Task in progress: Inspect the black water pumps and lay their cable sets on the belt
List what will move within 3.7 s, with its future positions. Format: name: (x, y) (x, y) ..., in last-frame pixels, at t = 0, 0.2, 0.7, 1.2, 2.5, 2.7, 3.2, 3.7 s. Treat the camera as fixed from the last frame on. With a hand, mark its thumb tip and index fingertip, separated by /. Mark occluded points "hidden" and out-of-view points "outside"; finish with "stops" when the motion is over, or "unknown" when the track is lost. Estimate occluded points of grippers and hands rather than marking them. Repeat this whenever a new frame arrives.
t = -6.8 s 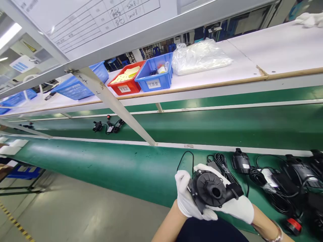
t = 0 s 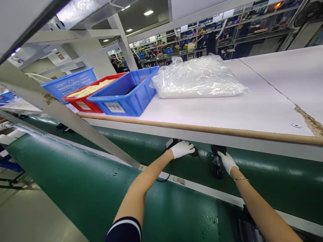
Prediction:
coiled black cable set: (218, 161) (211, 159) stops
black water pump: (249, 229) (249, 229) (249, 229) (254, 238) outside outside outside outside
left hand: (186, 149)/(193, 151) (183, 159)/(185, 153) (155, 157)/(153, 153) (181, 172)/(180, 168) unknown
right hand: (216, 150)/(217, 150) (225, 160)/(227, 159) unknown

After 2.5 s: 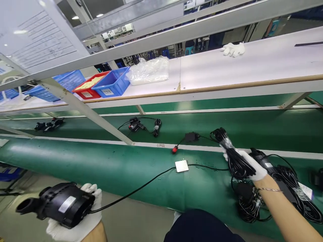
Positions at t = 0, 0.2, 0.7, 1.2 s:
black water pump: (63, 204) (70, 199) (158, 170) (166, 173)
coiled black cable set: (233, 155) (223, 166) (203, 204) (194, 201)
left hand: (50, 217)/(73, 188) (52, 211)/(78, 181) (145, 169)/(156, 165) (158, 170)/(168, 169)
right hand: (230, 152)/(222, 152) (221, 165)/(216, 163) (193, 187)/(193, 184) (185, 176)/(185, 176)

